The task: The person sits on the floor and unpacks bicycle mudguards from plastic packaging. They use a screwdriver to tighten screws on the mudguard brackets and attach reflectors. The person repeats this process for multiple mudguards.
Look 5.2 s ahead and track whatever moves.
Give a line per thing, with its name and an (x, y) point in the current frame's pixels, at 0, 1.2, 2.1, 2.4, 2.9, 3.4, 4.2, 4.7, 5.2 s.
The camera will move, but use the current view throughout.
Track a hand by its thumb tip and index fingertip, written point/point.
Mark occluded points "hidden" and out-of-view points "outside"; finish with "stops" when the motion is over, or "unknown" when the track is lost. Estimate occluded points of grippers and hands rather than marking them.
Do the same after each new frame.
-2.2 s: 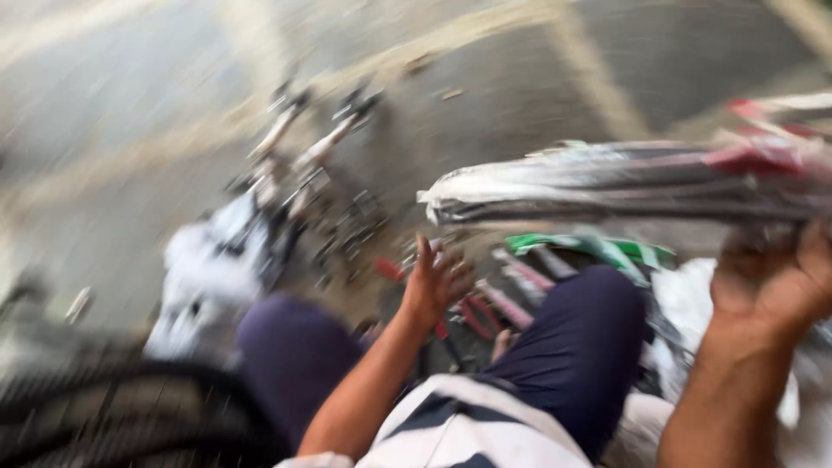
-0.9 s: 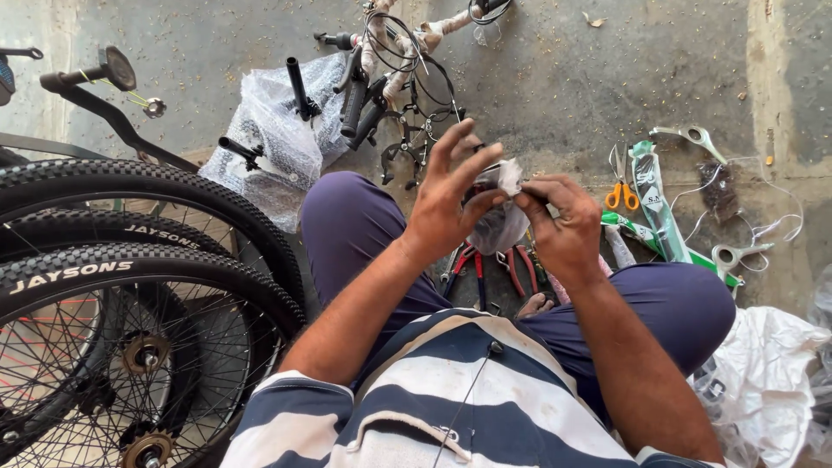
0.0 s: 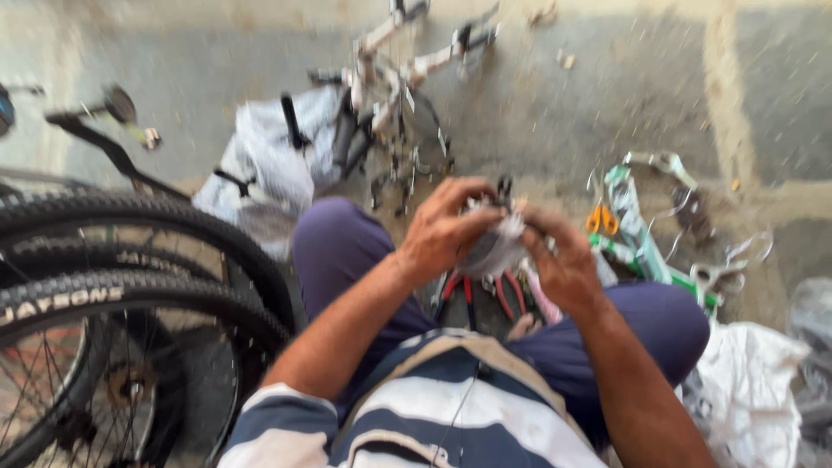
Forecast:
clear plastic mudguard sleeve: (494, 244) (497, 255) (508, 269) (521, 280) (527, 255) (515, 255) (614, 241) (426, 170) (389, 203)
black mudguard with red reflector: (497, 227) (508, 241) (512, 250) (526, 257) (541, 240) (538, 244) (744, 242) (818, 229) (559, 229)
black mudguard with metal bracket: hidden hidden hidden hidden hidden hidden (752, 210) (767, 170) (561, 251)
left hand: (486, 228)/(502, 213) (501, 245)/(489, 225) (478, 266)/(491, 250) (482, 271)/(499, 263) (511, 275)/(519, 259) (505, 235)/(500, 228) (510, 270)/(533, 230) (329, 174)/(342, 171) (323, 293)/(316, 283)
right hand: (527, 235)/(523, 214) (547, 254)/(542, 243) (550, 275)/(563, 267) (557, 285)/(577, 258) (517, 249)/(559, 204) (522, 266)/(547, 224) outside outside (692, 186)/(667, 179)

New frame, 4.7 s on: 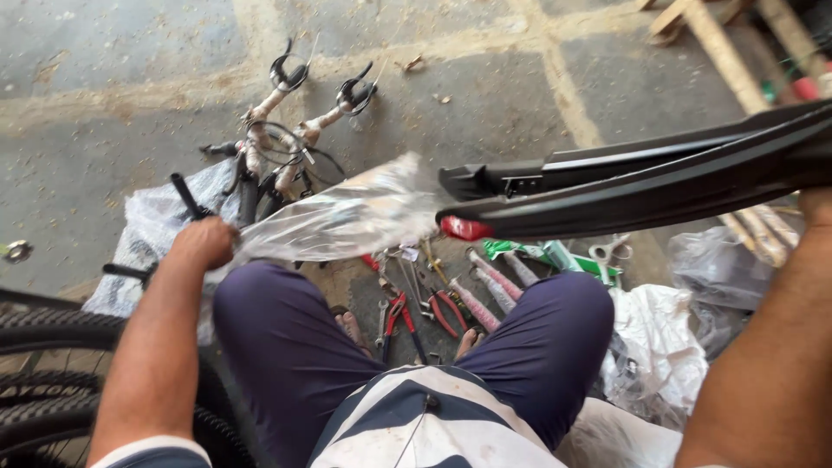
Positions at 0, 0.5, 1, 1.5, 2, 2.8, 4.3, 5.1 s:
clear plastic mudguard sleeve: (341, 217) (312, 257) (298, 238) stops
black mudguard with red reflector: (650, 195) (472, 243) (442, 240) (343, 232) (330, 229) (313, 343) (323, 325) (334, 325)
black mudguard with metal bracket: (611, 159) (483, 263) (418, 254) (440, 237) stops
red-handled screwdriver: hidden hidden hidden hidden (372, 258) (444, 301) (367, 323) (376, 324)
left hand: (238, 242)/(252, 236) (258, 367)/(248, 359) (339, 257)/(327, 228) (346, 225)/(327, 209) (340, 225)/(330, 209) (309, 342)/(307, 338) (327, 332)/(323, 330) (338, 331)/(328, 333)
right hand: outside/(827, 57) (562, 183)/(544, 181) (481, 160)/(476, 172) (380, 280)/(378, 275) (359, 260)/(363, 245) (446, 293)/(440, 296) (402, 335)/(369, 321) (408, 333)/(383, 318)

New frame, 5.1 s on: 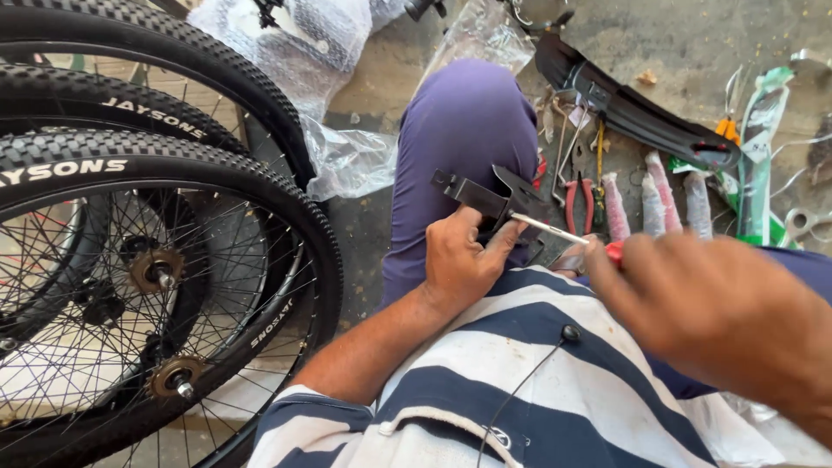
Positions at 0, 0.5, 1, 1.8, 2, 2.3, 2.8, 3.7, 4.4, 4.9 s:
red-handled screwdriver: (588, 243) (595, 242) (595, 259) (595, 256) (588, 255) (595, 256) (591, 251) (593, 244) (592, 251) (595, 254)
right hand: (631, 279)/(604, 242) (623, 278)/(610, 243) (629, 297)/(617, 257) (630, 291)/(613, 256) (621, 281)/(603, 246) (620, 283)/(603, 246) (607, 279)/(592, 248) (605, 262)/(604, 243) (594, 267)/(601, 250) (624, 284)/(622, 249)

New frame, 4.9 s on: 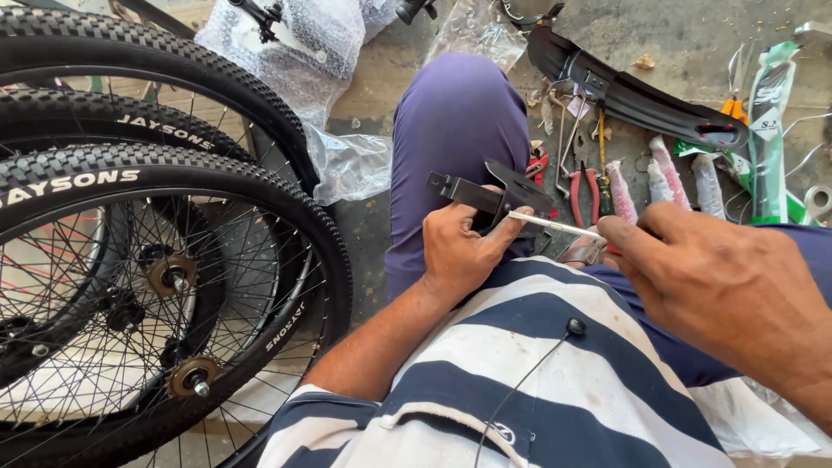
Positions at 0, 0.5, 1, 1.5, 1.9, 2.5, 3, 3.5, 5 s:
black mudguard with red reflector: (514, 195) (513, 191) (512, 187) outside outside outside (615, 186) (567, 212) (557, 197)
red-handled screwdriver: (591, 235) (588, 232) (589, 227) (676, 142) (607, 127) outside (690, 155) (625, 171) (612, 182)
left hand: (526, 211)/(509, 201) (528, 206)/(512, 199) (528, 207)/(499, 213) (207, 27)/(208, 25) (212, 59)/(233, 42) (402, 26)/(433, 11) (603, 156)/(609, 63) (569, 176)/(564, 137) (564, 190)/(555, 148)
right hand: (622, 263)/(618, 229) (615, 259)/(611, 228) (597, 254)/(604, 234) (667, 161)/(661, 151) (595, 134)/(601, 123) outside (641, 160)/(639, 144) (584, 184)/(578, 180) (560, 204)/(585, 141)

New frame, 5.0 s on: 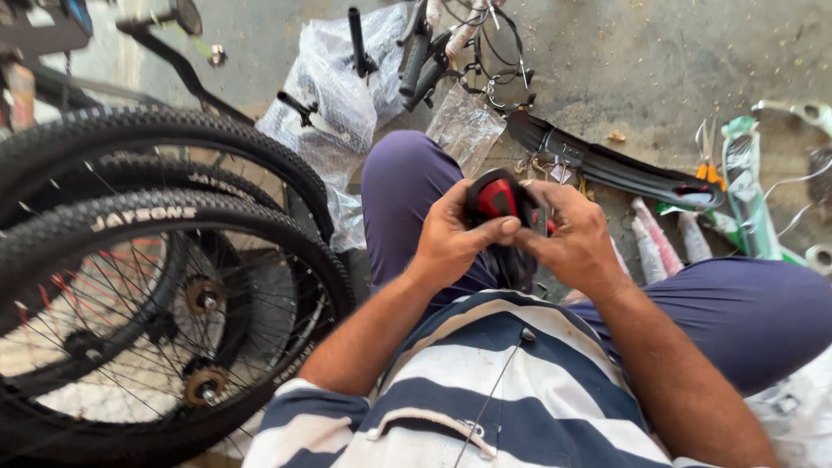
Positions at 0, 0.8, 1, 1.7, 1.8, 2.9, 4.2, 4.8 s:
black mudguard with red reflector: (504, 227) (505, 222) (509, 224) (499, 223) (498, 225) (305, 16) (322, 109) (322, 109)
black mudguard with metal bracket: (605, 165) (605, 165) (605, 165) (605, 165) (605, 165) (605, 165) (485, 133) (427, 202)
red-handled screwdriver: (546, 214) (559, 208) (563, 207) (549, 206) (546, 206) (626, 171) (603, 172) (514, 231)
left hand: (507, 221)/(502, 190) (514, 203)/(512, 178) (512, 202)/(516, 176) (495, 209)/(494, 190) (494, 202)/(493, 187) (228, 111)/(231, 83) (506, 171)/(495, 143) (448, 219)/(443, 215)
right hand: (507, 233)/(522, 183) (508, 223)/(527, 182) (516, 215)/(532, 170) (493, 228)/(514, 192) (494, 229)/(514, 191) (605, 175)/(601, 168) (565, 180)/(566, 170) (545, 261)/(521, 226)

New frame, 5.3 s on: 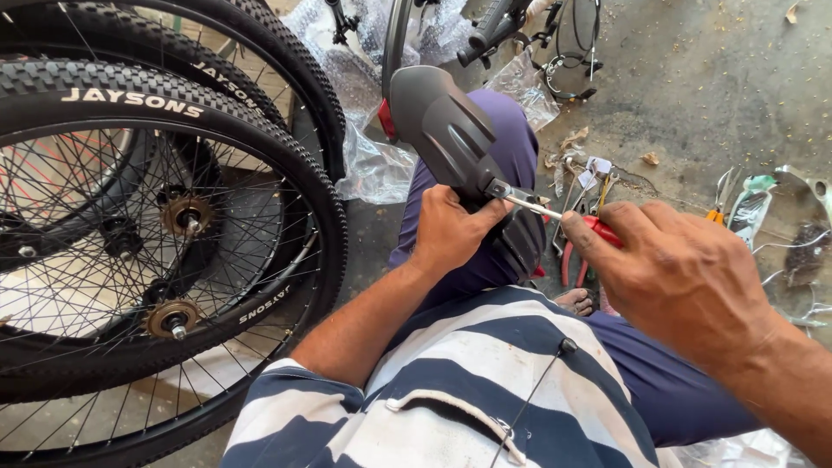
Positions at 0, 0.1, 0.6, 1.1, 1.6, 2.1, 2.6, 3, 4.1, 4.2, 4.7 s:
black mudguard with metal bracket: (471, 169) (471, 170) (473, 170) (479, 179) (476, 179) (477, 175) (462, 179) (457, 181) (459, 193) stops
red-handled screwdriver: (578, 224) (577, 222) (575, 223) (580, 229) (576, 221) (583, 221) (575, 243) (570, 241) (576, 241) (568, 249) (558, 247)
left hand: (505, 202)/(501, 202) (505, 201)/(504, 198) (507, 204)/(505, 197) (514, 208)/(506, 198) (516, 207)/(509, 197) (518, 216)/(508, 204) (510, 222)/(504, 212) stops
right hand: (606, 253)/(576, 216) (608, 256)/(579, 218) (581, 253)/(577, 218) (597, 250)/(592, 228) (594, 246)/(586, 211) (585, 247)/(594, 230) (606, 272)/(593, 251) (598, 267)/(586, 237) (586, 260)/(580, 231) (594, 279)/(577, 245) (589, 268)/(583, 252)

